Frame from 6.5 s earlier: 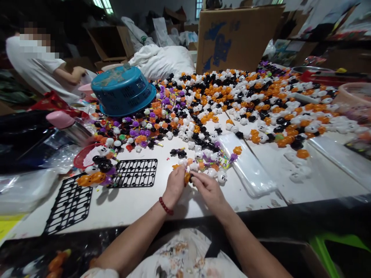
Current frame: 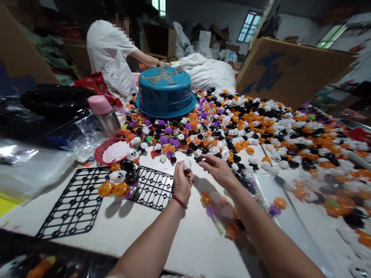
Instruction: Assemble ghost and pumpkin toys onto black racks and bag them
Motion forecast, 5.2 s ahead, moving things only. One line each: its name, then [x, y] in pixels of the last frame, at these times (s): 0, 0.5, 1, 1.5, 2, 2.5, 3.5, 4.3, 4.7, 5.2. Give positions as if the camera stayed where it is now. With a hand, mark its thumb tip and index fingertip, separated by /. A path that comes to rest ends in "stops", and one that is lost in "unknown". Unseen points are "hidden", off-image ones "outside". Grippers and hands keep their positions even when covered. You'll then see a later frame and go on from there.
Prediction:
white ghost head: [187, 164] [198, 173] [197, 176] [199, 181] [200, 185] [200, 185] hidden hidden hidden hidden
toy stem with black collar: [199, 159] [206, 177] [201, 180] [205, 184] [208, 187] [208, 187] hidden hidden hidden hidden
white ghost head: hidden hidden hidden hidden [189, 169] [199, 168] [202, 175] [207, 180] stops
toy stem with black collar: hidden hidden hidden hidden [197, 149] [210, 172] [206, 175] [213, 184] stops
left hand: [183, 163]/[187, 166] [193, 166]/[197, 173] [194, 168]/[197, 178] [196, 173]/[198, 181] [192, 168]/[190, 165] [195, 163]/[194, 164] [193, 164]/[196, 172] [206, 172]/[205, 181] [195, 165]/[190, 162] [185, 161]/[183, 163]
right hand: [199, 163]/[197, 156] [210, 178]/[203, 174] [203, 179]/[203, 183] [184, 153]/[183, 153] [198, 153]/[197, 150] [208, 159]/[203, 162] [206, 173]/[206, 173] [212, 149]/[207, 149] [205, 157]/[202, 153] [205, 166]/[203, 164]

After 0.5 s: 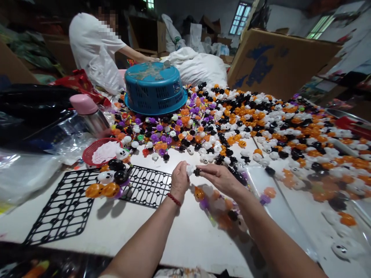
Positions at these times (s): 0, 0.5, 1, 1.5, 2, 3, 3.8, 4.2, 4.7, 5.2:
white ghost head: [190, 169] [189, 172] [191, 176] [193, 180] [193, 180] hidden hidden hidden hidden hidden
toy stem with black collar: [197, 172] [193, 176] [197, 179] [200, 182] [200, 182] hidden hidden hidden hidden hidden
white ghost head: hidden hidden hidden [180, 166] [187, 164] [191, 170] [196, 176] stops
toy stem with black collar: hidden hidden hidden [189, 145] [201, 168] [197, 170] [204, 179] stops
black toy head: hidden hidden hidden hidden hidden hidden hidden [181, 164] [178, 163] [189, 164]
toy stem with green tip: hidden hidden hidden hidden hidden hidden hidden hidden [197, 162] [209, 158]
left hand: [185, 162]/[189, 169] [186, 164]/[190, 173] [189, 170]/[190, 177] [184, 164]/[183, 162] [186, 159]/[186, 160] [184, 161]/[188, 169] [198, 168]/[197, 176] [186, 162]/[182, 159] [176, 158]/[175, 160] [186, 159]/[188, 160]
right hand: [200, 173]/[194, 170] [195, 175]/[195, 178] [177, 150]/[175, 150] [191, 150]/[190, 147] [198, 154]/[194, 158] [196, 168]/[197, 169] [204, 145]/[200, 145] [197, 153]/[194, 150] [197, 162]/[195, 160] [208, 154]/[210, 159]

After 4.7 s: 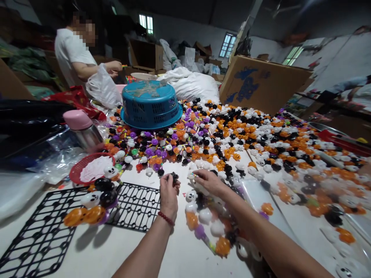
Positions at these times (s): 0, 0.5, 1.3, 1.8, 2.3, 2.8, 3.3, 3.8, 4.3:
black toy head: [174, 178] [184, 180] [189, 184] [181, 186] hidden hidden hidden hidden hidden
toy stem with green tip: [193, 178] [205, 174] [201, 181] [191, 185] hidden hidden hidden hidden hidden
white ghost head: hidden hidden hidden [193, 175] [183, 172] [175, 176] [181, 176] [184, 177] [186, 180]
toy stem with black collar: hidden hidden hidden hidden hidden [185, 160] [189, 178] [190, 181] [196, 178]
left hand: [172, 173]/[171, 175] [182, 175]/[184, 176] [187, 178]/[191, 184] [176, 177]/[179, 186] [184, 177]/[180, 169] [180, 174]/[177, 175] [178, 174]/[179, 176] [182, 175]/[183, 176] [184, 176]/[184, 180]
right hand: [193, 177]/[191, 175] [204, 171]/[206, 175] [198, 180]/[199, 182] [199, 175]/[195, 178] [187, 174]/[184, 171] [187, 163]/[183, 157] [193, 182]/[187, 173] [194, 183]/[188, 176] [201, 182]/[193, 173]

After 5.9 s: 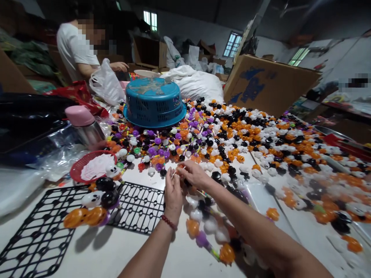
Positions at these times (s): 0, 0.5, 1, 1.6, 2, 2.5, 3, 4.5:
toy stem with orange collar: [176, 172] [182, 175] [189, 181] [252, 214] [250, 226] [240, 245] [244, 270] hidden
toy stem with orange collar: hidden hidden [196, 185] [283, 246] [278, 255] [270, 277] outside outside
white ghost head: hidden hidden hidden hidden [200, 161] [220, 228] [227, 253] [232, 261]
left hand: [176, 175]/[173, 169] [180, 174]/[180, 170] [187, 178]/[191, 180] [198, 169]/[194, 164] [208, 162]/[202, 157] [225, 213]/[220, 221] [230, 232]/[222, 248] [227, 235]/[228, 252]
right hand: [178, 168]/[176, 169] [197, 161]/[195, 160] [191, 187]/[187, 176] [258, 225]/[245, 217] [258, 240]/[246, 218] [249, 261]/[236, 245] outside [239, 270]/outside

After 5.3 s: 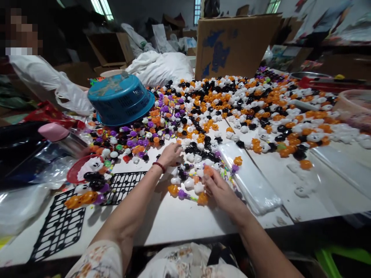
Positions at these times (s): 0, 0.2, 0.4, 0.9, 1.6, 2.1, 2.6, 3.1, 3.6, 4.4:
toy stem with orange collar: [199, 180] [197, 174] [193, 174] [192, 184] [205, 170] hidden hidden hidden hidden hidden
white ghost head: [180, 150] [176, 155] [177, 171] [183, 183] hidden hidden hidden hidden hidden hidden
white ghost head: hidden hidden hidden hidden [171, 150] [164, 151] [164, 162] [165, 175] [169, 185] hidden
yellow stem with orange collar: hidden hidden hidden hidden hidden hidden [164, 149] [171, 166] [175, 185] hidden
toy stem with black collar: hidden hidden hidden hidden hidden hidden [164, 162] [164, 162] [164, 162] [165, 151]
left hand: [182, 150]/[182, 148] [178, 153]/[179, 150] [179, 163]/[183, 165] [184, 168]/[187, 178] [173, 152]/[174, 149] [169, 149]/[168, 150] unknown

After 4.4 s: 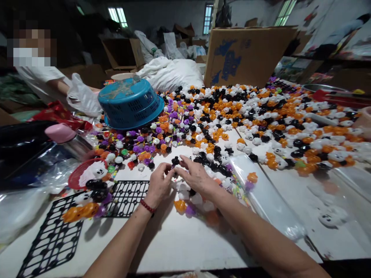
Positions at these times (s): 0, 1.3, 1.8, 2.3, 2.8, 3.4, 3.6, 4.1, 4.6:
toy stem with black collar: [176, 162] [212, 194] [214, 201] [217, 203] [218, 198] [203, 234] [200, 243] [199, 263] [195, 267]
white ghost head: hidden hidden hidden [196, 137] [179, 174] [183, 225] [186, 238] [189, 256] [186, 260]
left hand: [174, 169]/[173, 170] [174, 151]/[175, 150] [197, 141]/[200, 136] [199, 144]/[198, 141] [180, 165]/[183, 165] [182, 220]/[182, 217] [184, 236]/[184, 230] [185, 253]/[189, 253] [191, 255]/[188, 264]
right hand: [177, 168]/[177, 161] [209, 196]/[206, 195] [210, 204]/[206, 201] [215, 208]/[209, 200] [218, 204]/[210, 192] [201, 242]/[195, 224] [200, 254]/[195, 234] [202, 272]/[194, 251] [196, 268]/[198, 268]

